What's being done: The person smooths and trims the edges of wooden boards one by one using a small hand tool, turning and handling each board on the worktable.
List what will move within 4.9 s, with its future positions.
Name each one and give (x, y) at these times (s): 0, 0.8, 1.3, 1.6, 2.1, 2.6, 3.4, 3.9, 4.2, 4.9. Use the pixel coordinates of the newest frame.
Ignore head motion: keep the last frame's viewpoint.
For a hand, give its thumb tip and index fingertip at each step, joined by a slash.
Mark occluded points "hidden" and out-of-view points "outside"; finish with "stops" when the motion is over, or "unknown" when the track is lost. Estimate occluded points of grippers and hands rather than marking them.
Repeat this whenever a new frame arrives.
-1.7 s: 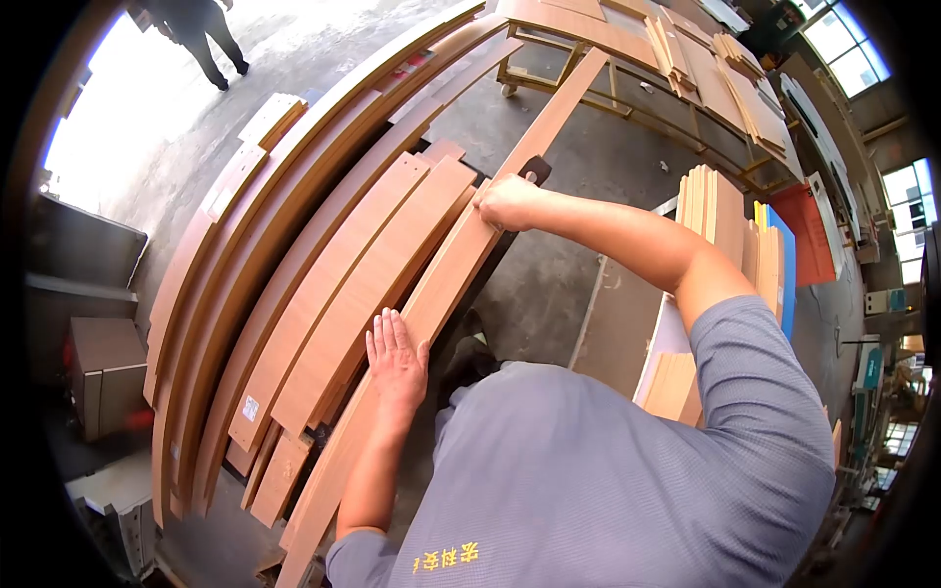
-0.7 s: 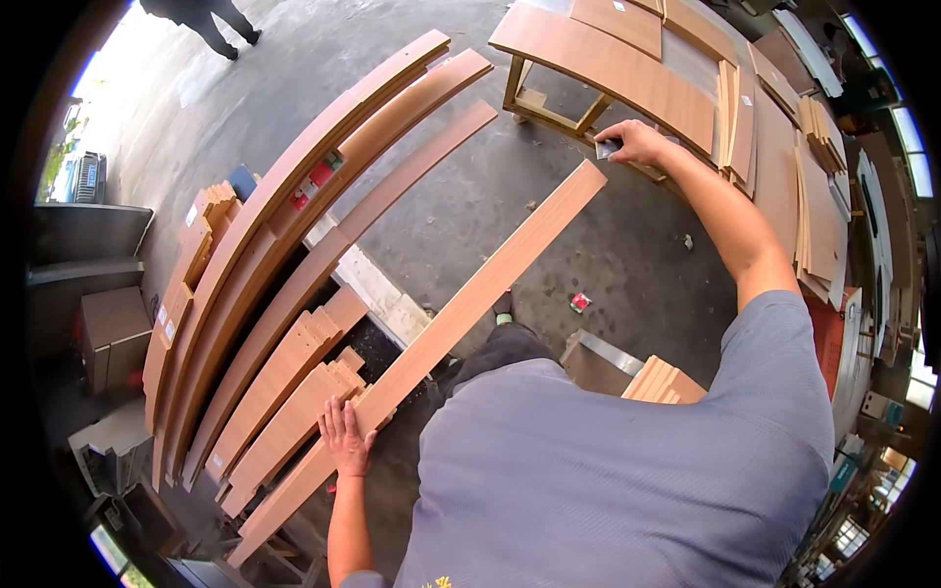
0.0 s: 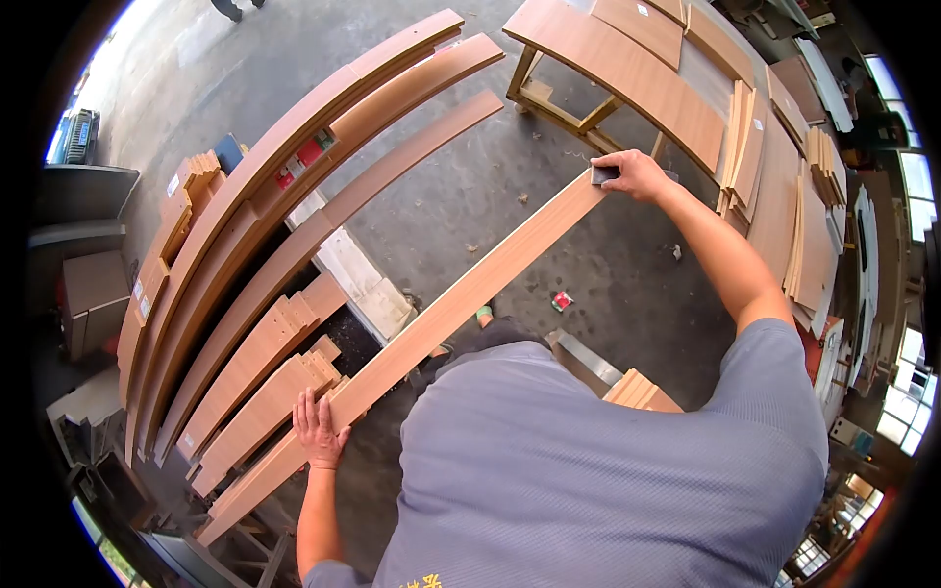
small dark hand scraper: (604, 173) (485, 279) (498, 284) (486, 237) (565, 197) (506, 251) (656, 141) (622, 165) (615, 168) (533, 257)
long narrow wooden board with label: (347, 404) (308, 444) (303, 456) (293, 437) (308, 435) (324, 418) (336, 401) (335, 405) (336, 402) (325, 417)
left hand: (350, 421)/(323, 391) (329, 443)/(291, 427) (301, 461)/(286, 457) (295, 445)/(268, 437) (318, 451)/(282, 428) (316, 451)/(283, 426) (311, 455)/(281, 426) (311, 455)/(278, 427) (311, 455)/(279, 427) (320, 446)/(277, 423)
right hand: (606, 183)/(594, 158) (513, 290)/(453, 268) (500, 284)/(485, 279) (491, 258)/(483, 234) (566, 212)/(555, 178) (504, 260)/(479, 245) (667, 151)/(647, 135) (620, 178)/(607, 151) (607, 178)/(609, 156) (499, 289)/(477, 280)

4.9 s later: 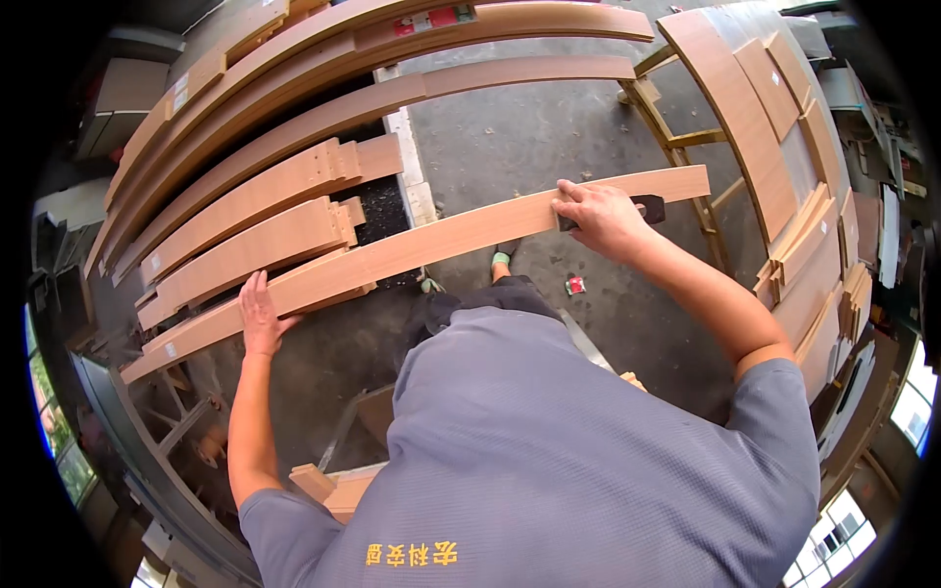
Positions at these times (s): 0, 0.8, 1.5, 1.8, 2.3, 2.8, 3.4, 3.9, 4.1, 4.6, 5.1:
small dark hand scraper: (625, 212) (292, 285) (238, 309) (207, 324) (183, 338) (176, 337) (164, 346) (168, 350) (158, 353) (131, 362) (126, 375)
long narrow wooden board with label: (316, 282) (234, 317) (205, 332) (209, 328) (171, 349) (174, 348) (179, 344) (168, 358) (171, 354) (140, 365) (115, 389)
left hand: (295, 312)/(263, 267) (255, 332)/(216, 315) (224, 346)/(198, 320) (159, 348)/(143, 343) (160, 365)/(145, 349) (160, 366)/(146, 350) (160, 364)/(146, 350) (169, 371)/(153, 350) (142, 366)/(129, 357) (129, 377)/(131, 371) (124, 384)/(116, 377)
right hand: (577, 225)/(561, 206) (271, 303)/(263, 288) (230, 325)/(221, 309) (205, 335)/(194, 319) (185, 343)/(178, 325) (177, 341)/(171, 325) (159, 358)/(159, 353) (167, 352)/(162, 340) (159, 356)/(154, 346) (134, 369)/(133, 365) (126, 379)/(120, 369)

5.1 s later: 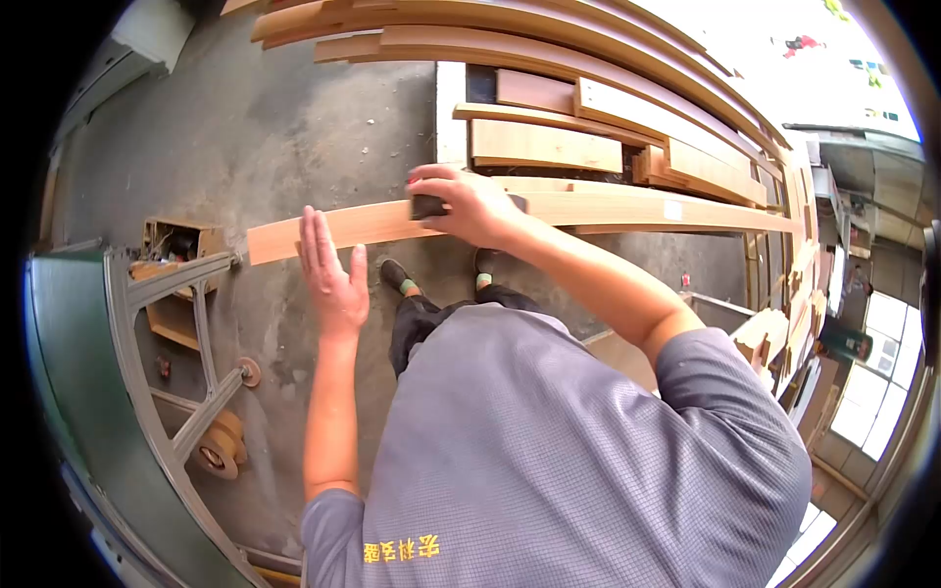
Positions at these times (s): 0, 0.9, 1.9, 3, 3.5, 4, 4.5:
small dark hand scraper: (441, 206) (614, 217) (566, 223) (755, 230) (788, 242) (788, 237) (794, 188)
long narrow wooden board with label: (679, 212) (693, 225) (677, 217) (659, 209) (653, 219) (669, 227) (667, 124)
left hand: (345, 237)/(303, 208) (249, 231)/(243, 227) (274, 224)/(244, 210) (711, 243)/(722, 210) (704, 239)/(720, 207) (714, 238)/(724, 219) (716, 135)/(723, 117)
right hand: (397, 220)/(384, 185) (569, 229)/(553, 203) (520, 227)/(520, 224) (742, 229)/(740, 227) (776, 238)/(775, 235) (783, 239)/(784, 226) (791, 193)/(794, 178)

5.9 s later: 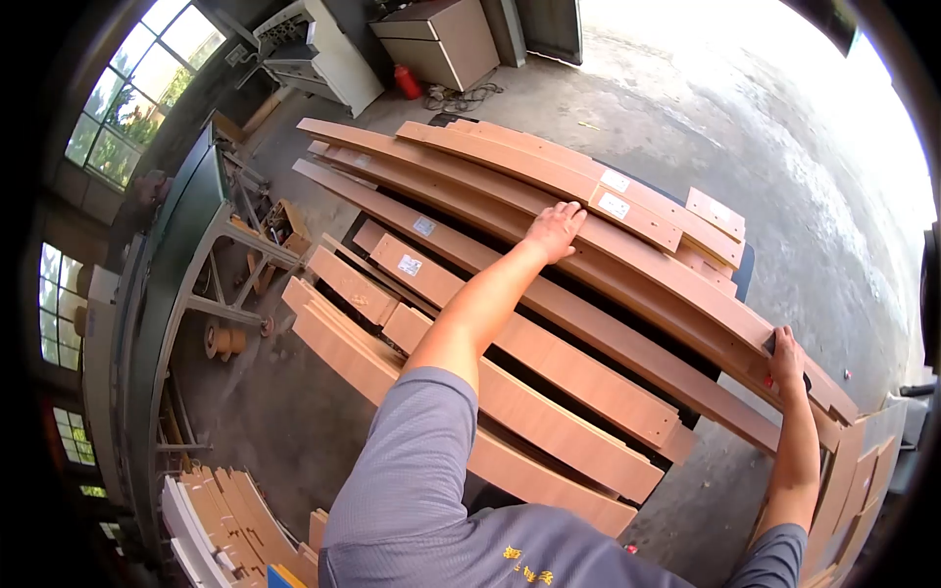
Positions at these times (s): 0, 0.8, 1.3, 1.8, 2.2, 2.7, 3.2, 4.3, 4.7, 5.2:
small dark hand scraper: (773, 345) (705, 553) (711, 556) (725, 560) (637, 529) (702, 541) (766, 576) (636, 549) (616, 522) (759, 584)
long narrow wooden board with label and drilled holes: (625, 247) (496, 412) (488, 423) (475, 423) (479, 412) (482, 412) (462, 404) (485, 396) (475, 394) (493, 429)
left hand: (571, 245)/(582, 208) (476, 468)/(489, 442) (460, 450)/(497, 422) (458, 448)/(493, 420) (462, 449)/(495, 424) (455, 439)/(491, 419) (452, 441)/(488, 416) (473, 454)/(499, 423) (475, 454)/(495, 419) (649, 547)/(680, 522)
right hand: (774, 348)/(775, 334) (694, 557)/(713, 537) (702, 560)/(722, 538) (714, 560)/(723, 542) (595, 516)/(598, 507) (667, 541)/(667, 536) (760, 582)/(773, 563) (590, 536)/(592, 534) (575, 523)/(576, 512) (752, 587)/(766, 576)

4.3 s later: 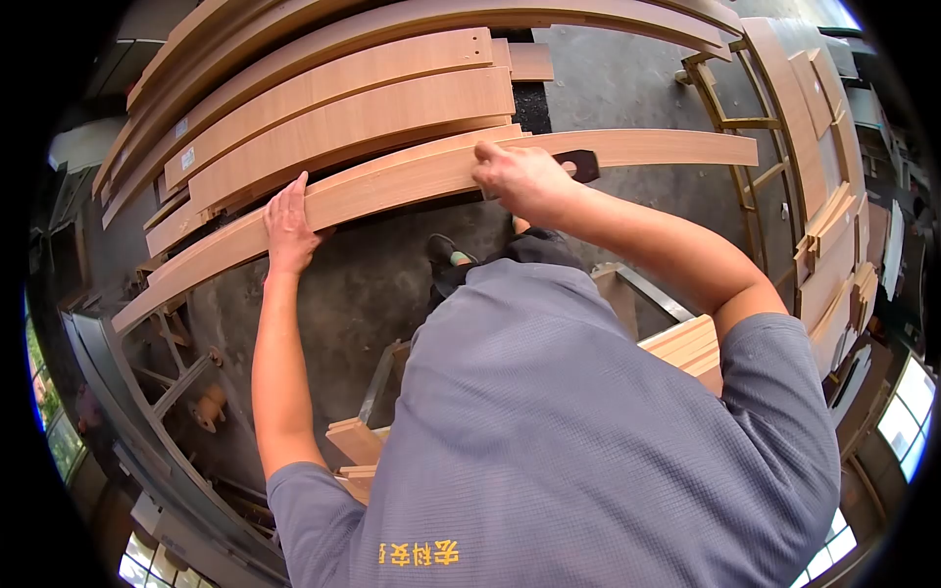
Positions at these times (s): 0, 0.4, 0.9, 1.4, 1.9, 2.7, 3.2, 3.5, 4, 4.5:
small dark hand scraper: (566, 166) (514, 156) (779, 181) (769, 164) (663, 147) (239, 235) (165, 268) (144, 293) (113, 303) (149, 304)
long narrow wooden board with label and drilled holes: (353, 197) (356, 200) (438, 166) (470, 171) (393, 187) (214, 253) (195, 267) (172, 279) (135, 312) (116, 330)
left hand: (328, 224)/(304, 168) (329, 223)/(299, 169) (593, 167)/(598, 117) (719, 175)/(740, 156) (419, 210)/(387, 161) (180, 280)/(157, 274) (141, 304)/(127, 303) (125, 319)/(115, 321) (119, 330)/(123, 318) (118, 325)/(122, 314)
right hand: (494, 188)/(495, 184) (463, 187)/(455, 177) (774, 186)/(780, 169) (765, 170)/(770, 147) (659, 155)/(644, 126) (239, 244)/(231, 231) (164, 282)/(162, 279) (145, 295)/(144, 292) (115, 320)/(116, 316) (153, 310)/(147, 294)

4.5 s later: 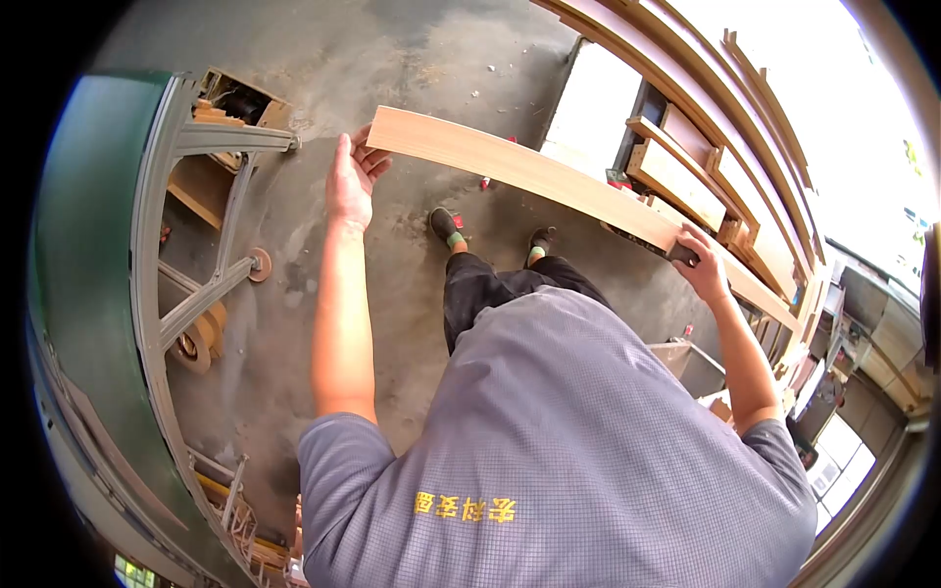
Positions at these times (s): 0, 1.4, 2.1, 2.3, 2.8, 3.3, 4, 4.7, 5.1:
small dark hand scraper: (684, 253) (758, 329) (771, 315) (771, 309) (783, 319) (789, 324) (792, 319) (798, 319) (805, 327)
long narrow wooden board with label and drilled holes: (698, 257) (747, 289) (766, 300) (751, 291) (761, 298) (761, 299) (762, 298) (776, 307) (768, 303)
left hand: (339, 132)/(372, 122) (725, 296)/(749, 278) (724, 289)/(748, 270) (717, 290)/(742, 266) (750, 300)/(764, 279) (766, 294)/(764, 280) (765, 291)/(764, 279) (771, 313)/(781, 292) (758, 311)/(778, 291)
right hand: (676, 262)/(678, 235) (749, 338)/(761, 327) (770, 312)/(778, 310) (769, 309)/(775, 299) (775, 312)/(776, 303) (779, 323)/(781, 314) (789, 321)/(792, 310) (790, 318)/(789, 315) (804, 329)/(806, 320)

